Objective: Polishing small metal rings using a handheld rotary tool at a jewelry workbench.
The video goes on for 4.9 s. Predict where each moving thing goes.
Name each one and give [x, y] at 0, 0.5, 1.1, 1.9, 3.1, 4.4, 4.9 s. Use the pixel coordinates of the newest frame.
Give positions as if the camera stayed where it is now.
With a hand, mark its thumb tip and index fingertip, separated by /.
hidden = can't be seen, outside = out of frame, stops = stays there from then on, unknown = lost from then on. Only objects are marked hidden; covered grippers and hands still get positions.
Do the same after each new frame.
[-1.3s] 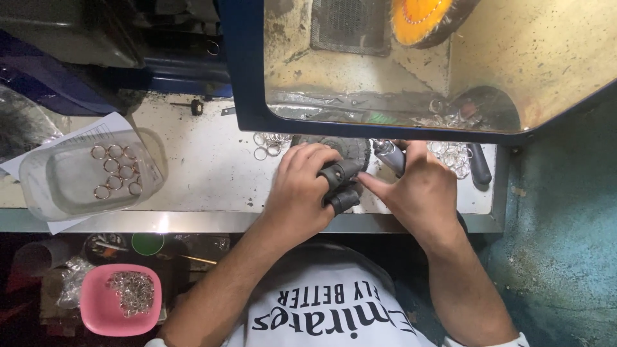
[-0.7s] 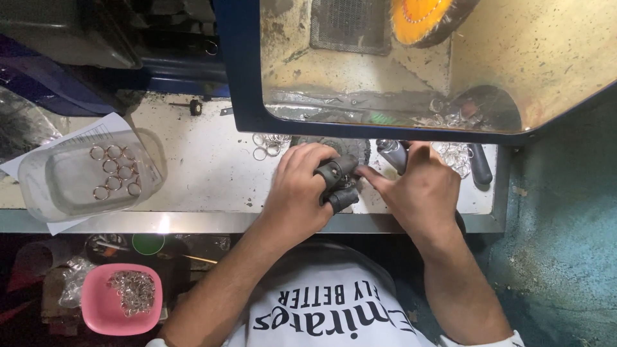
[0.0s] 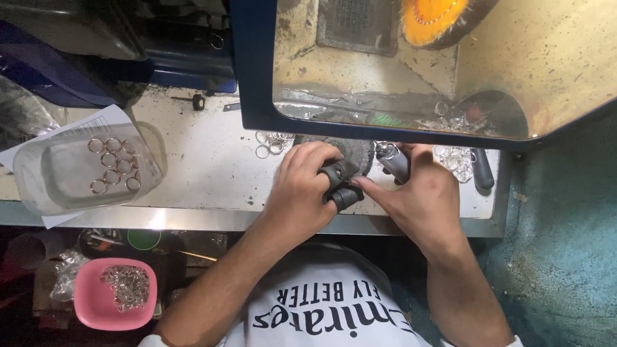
grey handheld rotary tool: [395, 163] [408, 182] [389, 187] stops
right hand: [359, 180]/[403, 153] [394, 187]/[411, 169] [362, 193]/[383, 174] stops

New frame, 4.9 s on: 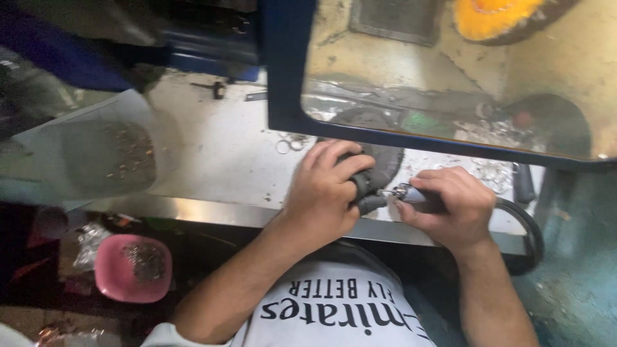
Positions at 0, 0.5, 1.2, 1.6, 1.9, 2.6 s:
left hand: [351, 195]/[363, 189] [355, 204]/[358, 194] [352, 204]/[355, 200] [346, 197]/[358, 192] [348, 196]/[359, 192] [350, 199]/[361, 185]

